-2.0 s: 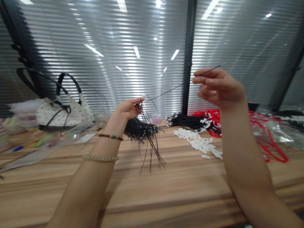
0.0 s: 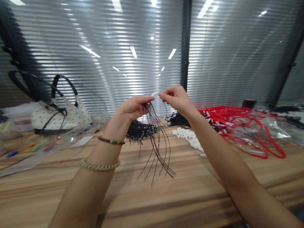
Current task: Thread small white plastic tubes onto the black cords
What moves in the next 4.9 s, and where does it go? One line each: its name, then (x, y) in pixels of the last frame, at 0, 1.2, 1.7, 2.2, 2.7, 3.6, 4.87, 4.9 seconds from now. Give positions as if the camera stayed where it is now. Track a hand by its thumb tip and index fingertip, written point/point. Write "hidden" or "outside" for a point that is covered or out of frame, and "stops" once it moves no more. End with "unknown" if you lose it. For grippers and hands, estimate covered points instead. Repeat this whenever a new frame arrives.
bunch of thin black cords: (155, 132) (155, 131) (149, 115) (154, 129) (154, 129) (150, 125) (151, 128) (151, 128)
small white plastic tube: (154, 94) (154, 92) (135, 82) (156, 80) (157, 83) (142, 84) (149, 85) (149, 85)
left hand: (153, 98)/(154, 97) (152, 96)/(153, 96) (135, 85)/(134, 86) (153, 84)/(154, 87) (156, 86)/(155, 89) (143, 86)/(143, 90) (150, 87)/(151, 91) (150, 87)/(150, 92)
right hand: (159, 94)/(162, 101) (155, 90)/(158, 95) (156, 106)/(158, 113) (157, 103)/(160, 112) (158, 100)/(162, 113) (157, 109)/(160, 114) (151, 102)/(151, 110) (151, 102)/(151, 110)

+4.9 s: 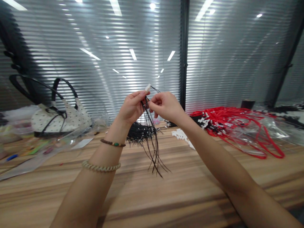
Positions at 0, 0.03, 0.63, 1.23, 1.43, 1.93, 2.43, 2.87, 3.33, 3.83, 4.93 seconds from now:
small white plastic tube: (148, 87) (148, 87) (146, 88) (139, 93) (139, 94) (150, 95) (151, 95) (150, 95) (151, 95) (150, 95) (153, 95)
left hand: (149, 90)/(149, 94) (149, 90)/(149, 94) (146, 91)/(146, 94) (139, 95)/(138, 96) (139, 97)/(139, 98) (149, 97)/(148, 97) (150, 97)/(148, 98) (150, 97)/(148, 98) (150, 97)/(148, 98) (150, 98)/(148, 98) (151, 97)/(150, 99)
right hand: (150, 104)/(150, 112) (150, 105)/(150, 112) (154, 108)/(150, 107) (183, 81)/(175, 84) (185, 64)/(181, 73) (157, 99)/(158, 102) (162, 99)/(160, 102) (161, 100)/(161, 103) (161, 100)/(159, 104) (160, 101)/(158, 105) (157, 96)/(161, 99)

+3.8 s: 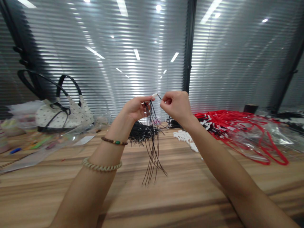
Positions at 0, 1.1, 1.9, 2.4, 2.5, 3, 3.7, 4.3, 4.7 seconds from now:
bunch of thin black cords: (153, 133) (153, 135) (152, 135) (152, 135) (152, 135) (153, 131) (153, 124) (157, 135) (155, 132)
small white plastic tube: (154, 95) (157, 95) (157, 97) (158, 98) (159, 98) (153, 93) (145, 84) (158, 98) (153, 97)
left hand: (154, 98)/(152, 98) (155, 97)/(154, 99) (156, 98)/(154, 99) (158, 99)/(156, 100) (158, 99)/(156, 100) (152, 96)/(150, 96) (146, 87)/(145, 90) (157, 100)/(157, 101) (152, 100)/(152, 101)
right hand: (164, 101)/(162, 105) (162, 97)/(165, 100) (161, 99)/(165, 102) (161, 98)/(166, 103) (161, 99)/(165, 104) (160, 100)/(161, 103) (154, 113)/(153, 123) (160, 113)/(158, 123) unknown

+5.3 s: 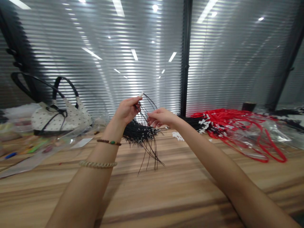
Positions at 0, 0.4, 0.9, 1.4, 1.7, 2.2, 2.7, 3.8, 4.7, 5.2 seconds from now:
bunch of thin black cords: (148, 129) (149, 129) (148, 130) (149, 131) (150, 130) (153, 133) stops
small white plastic tube: (142, 95) (145, 95) (143, 96) (145, 98) (147, 96) (154, 96) stops
left hand: (143, 98)/(142, 98) (146, 98)/(145, 98) (145, 98)/(143, 99) (146, 101)/(144, 100) (147, 99)/(147, 99) (152, 100)/(151, 98) stops
right hand: (146, 115)/(148, 123) (148, 112)/(148, 115) (187, 86)/(180, 88) (182, 78)/(182, 87) (160, 98)/(160, 101) (159, 98)/(160, 104) (158, 99)/(161, 106) (158, 100)/(160, 101) (158, 102)/(163, 102) (158, 99)/(161, 100)

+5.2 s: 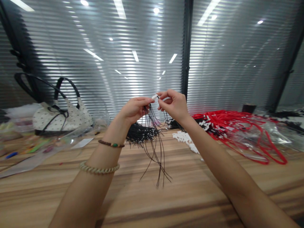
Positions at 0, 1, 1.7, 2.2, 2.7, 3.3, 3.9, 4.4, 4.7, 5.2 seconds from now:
bunch of thin black cords: (154, 134) (152, 126) (152, 124) (148, 122) (148, 120) (148, 118) (152, 126) (150, 127) (149, 127) (134, 121)
small white plastic tube: (155, 96) (151, 91) (148, 87) (139, 85) (138, 82) (138, 86) (153, 86) (152, 86) (149, 87) (124, 86)
left hand: (154, 101)/(153, 101) (153, 93)/(150, 95) (149, 90)/(148, 93) (140, 88)/(141, 91) (139, 84)/(140, 88) (138, 89)/(138, 91) (150, 89)/(152, 93) (152, 88)/(153, 95) (149, 89)/(150, 94) (127, 88)/(126, 90)
right hand: (159, 100)/(162, 101) (153, 110)/(156, 128) (159, 110)/(162, 128) (147, 115)/(150, 125) (154, 106)/(154, 122) (153, 125)/(161, 141) (150, 108)/(150, 111) (146, 105)/(149, 107) (147, 108)/(149, 110) (169, 98)/(166, 99)

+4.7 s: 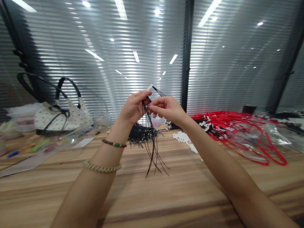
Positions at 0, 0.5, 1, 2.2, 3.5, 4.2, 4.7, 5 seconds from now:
bunch of thin black cords: (150, 127) (135, 121) (146, 126) (153, 131) stops
small white plastic tube: (150, 88) (125, 86) (138, 95) (156, 94) stops
left hand: (150, 90)/(151, 95) (128, 88)/(127, 91) (139, 98)/(138, 98) (155, 97)/(155, 99) (155, 100)/(153, 102) stops
right hand: (148, 108)/(150, 110) (170, 98)/(166, 99) (178, 81)/(173, 88) (163, 99)/(163, 104) (163, 101)/(164, 106) stops

